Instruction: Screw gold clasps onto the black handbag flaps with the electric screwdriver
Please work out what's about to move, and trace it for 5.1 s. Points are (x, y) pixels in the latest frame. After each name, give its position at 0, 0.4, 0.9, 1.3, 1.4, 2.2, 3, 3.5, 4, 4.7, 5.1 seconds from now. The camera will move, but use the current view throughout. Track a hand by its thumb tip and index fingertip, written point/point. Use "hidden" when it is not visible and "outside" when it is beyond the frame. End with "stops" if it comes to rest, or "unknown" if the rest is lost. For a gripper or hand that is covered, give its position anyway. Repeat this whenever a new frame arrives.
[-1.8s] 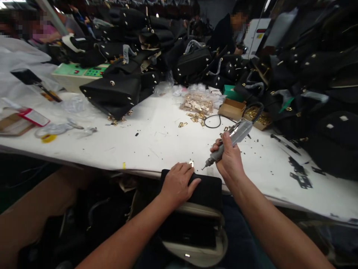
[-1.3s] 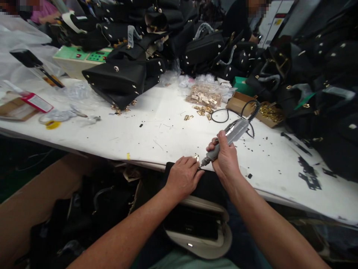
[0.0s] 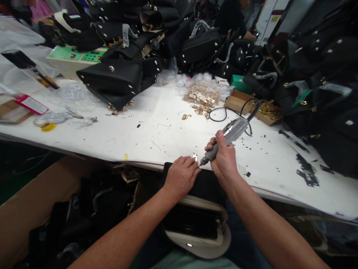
grey electric screwdriver: (225, 140) (226, 140) (226, 139) (226, 140) (226, 140) (228, 138) (214, 129) (199, 131) (206, 129) (222, 139) (221, 140)
right hand: (220, 131)/(217, 138) (221, 130)/(219, 137) (221, 131)/(219, 138) (221, 132)/(218, 138) (221, 131)/(219, 138) (223, 129)/(221, 135) (198, 128)/(201, 136) (185, 136)/(192, 145) (190, 134)/(194, 140) (210, 136)/(210, 146) (207, 139)/(209, 148)

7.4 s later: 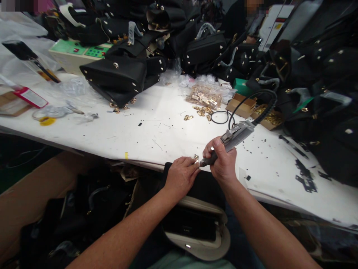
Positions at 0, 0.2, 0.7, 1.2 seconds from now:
right hand: (214, 139)/(214, 149) (213, 140)/(214, 149) (217, 136)/(216, 147) (207, 136)/(208, 145)

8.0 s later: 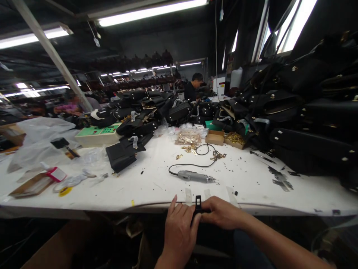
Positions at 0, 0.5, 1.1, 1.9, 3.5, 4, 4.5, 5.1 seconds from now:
black handbag with beige lining: (204, 243) (195, 206) (193, 208) (201, 239) (195, 227) (192, 225) stops
gold clasp plate: hidden hidden (195, 151) (196, 195) hidden hidden hidden hidden
left hand: (196, 215)/(199, 211) (190, 197)/(190, 201) (189, 197)/(189, 201) (194, 201)/(197, 194) (195, 197)/(195, 196) (195, 197)/(195, 196) stops
right hand: (202, 222)/(204, 226) (195, 152)/(194, 149) (195, 152)/(195, 151) (198, 193)/(195, 194) (197, 195)/(197, 194) unknown

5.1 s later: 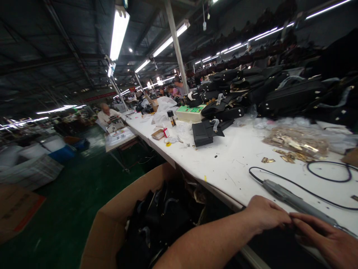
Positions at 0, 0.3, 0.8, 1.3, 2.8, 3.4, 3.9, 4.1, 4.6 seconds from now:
black handbag with beige lining: (280, 250) (280, 251) outside outside outside stops
gold clasp plate: hidden hidden (290, 215) (294, 214) (299, 224) (297, 223) (297, 219) stops
left hand: (295, 226)/(292, 220) (295, 225)/(294, 220) (290, 217)/(294, 217) (293, 216)/(293, 217) (293, 230)/(301, 229) (292, 228)/(295, 223) (291, 225)/(295, 222) (296, 220)/(297, 223) (295, 217)/(296, 222)
right hand: (297, 218)/(293, 219) (296, 218)/(293, 219) (297, 216)/(287, 211) (295, 208)/(294, 217) (311, 238)/(299, 221) (301, 218)/(298, 219) (301, 218)/(295, 215) (302, 218)/(295, 216) (304, 218)/(296, 216)

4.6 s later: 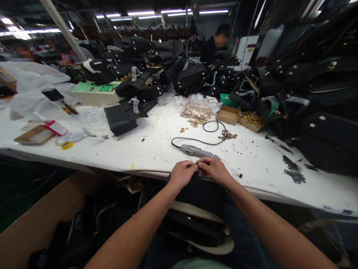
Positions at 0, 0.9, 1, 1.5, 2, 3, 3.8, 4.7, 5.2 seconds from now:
black handbag with beige lining: (198, 214) (198, 214) (197, 214) (195, 210) (194, 210) (196, 193) (195, 207) stops
gold clasp backing frame: hidden hidden hidden hidden hidden (223, 142) (209, 150) (196, 163) (195, 168)
left hand: (196, 167)/(197, 169) (195, 167)/(196, 170) (195, 166)/(197, 170) (194, 167)/(195, 167) (196, 175)/(196, 175) (194, 172)/(197, 171) (196, 174)/(197, 172) stops
right hand: (199, 165)/(196, 165) (201, 167)/(196, 168) (201, 166)/(196, 167) (198, 165)/(195, 166) (199, 165)/(195, 166) (222, 145)/(220, 145) (208, 147)/(209, 147) (197, 161)/(196, 160) (197, 164)/(195, 164)

